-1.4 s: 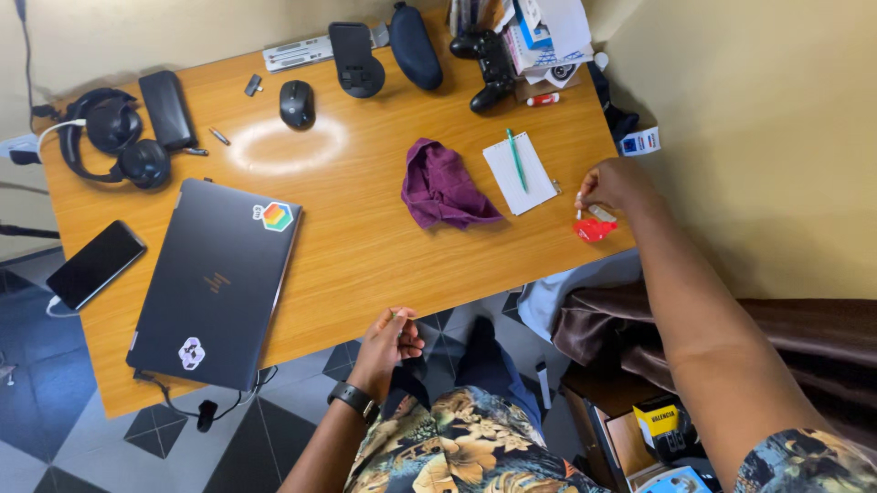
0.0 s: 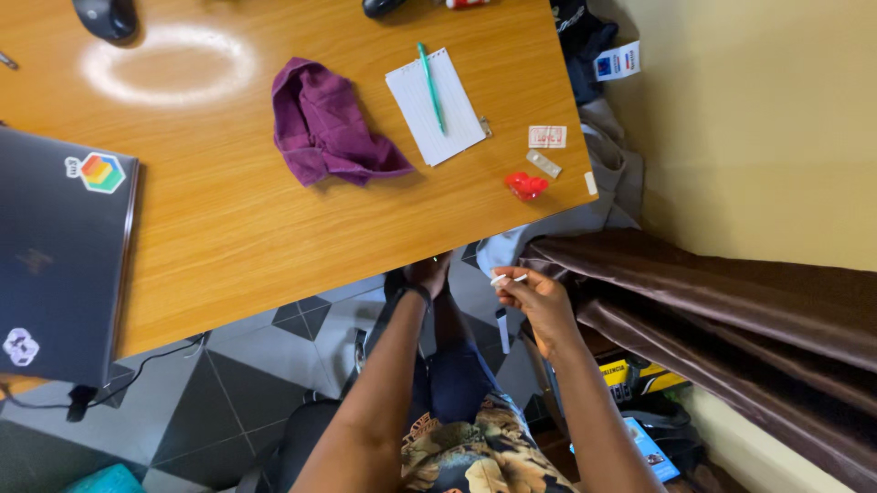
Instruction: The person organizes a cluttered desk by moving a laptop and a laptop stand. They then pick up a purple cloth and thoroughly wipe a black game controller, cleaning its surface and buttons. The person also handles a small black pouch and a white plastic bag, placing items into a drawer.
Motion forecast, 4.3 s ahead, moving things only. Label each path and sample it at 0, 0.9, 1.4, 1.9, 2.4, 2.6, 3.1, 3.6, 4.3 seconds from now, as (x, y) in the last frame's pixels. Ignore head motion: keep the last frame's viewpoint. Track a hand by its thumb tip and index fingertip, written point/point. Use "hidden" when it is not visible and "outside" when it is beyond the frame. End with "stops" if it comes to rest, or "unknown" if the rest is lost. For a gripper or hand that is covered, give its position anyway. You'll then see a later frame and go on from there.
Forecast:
small white stick: (508, 279) (571, 253) (555, 134) (584, 177) (627, 243) (569, 229) (579, 180) (582, 181) (588, 183)
white paper slip with red print: (547, 137) (547, 137) (535, 137) (561, 157) (546, 209) (524, 198) (464, 245) (441, 253) (425, 222)
small gray strip: (544, 164) (544, 164) (544, 164) (544, 164) (544, 164) (544, 164) (544, 164) (532, 162) (596, 144)
small green item: hidden hidden hidden (440, 268) (477, 217) (461, 219) (418, 247) (395, 259) hidden
left hand: (452, 248)/(443, 239) (449, 259)/(446, 262) (425, 236)/(412, 223) (477, 261)/(484, 270) (525, 218)/(524, 224) (507, 227)/(504, 207) (464, 244)/(442, 262) (443, 249)/(426, 268) (413, 223)/(419, 235)
right hand: (504, 281)/(496, 275) (585, 240)/(575, 237) (542, 141)/(547, 115) (577, 164)/(588, 160) (582, 216)/(578, 187) (550, 231)/(557, 215) (559, 175)/(571, 162) (538, 172)/(553, 167) (596, 159)/(583, 149)

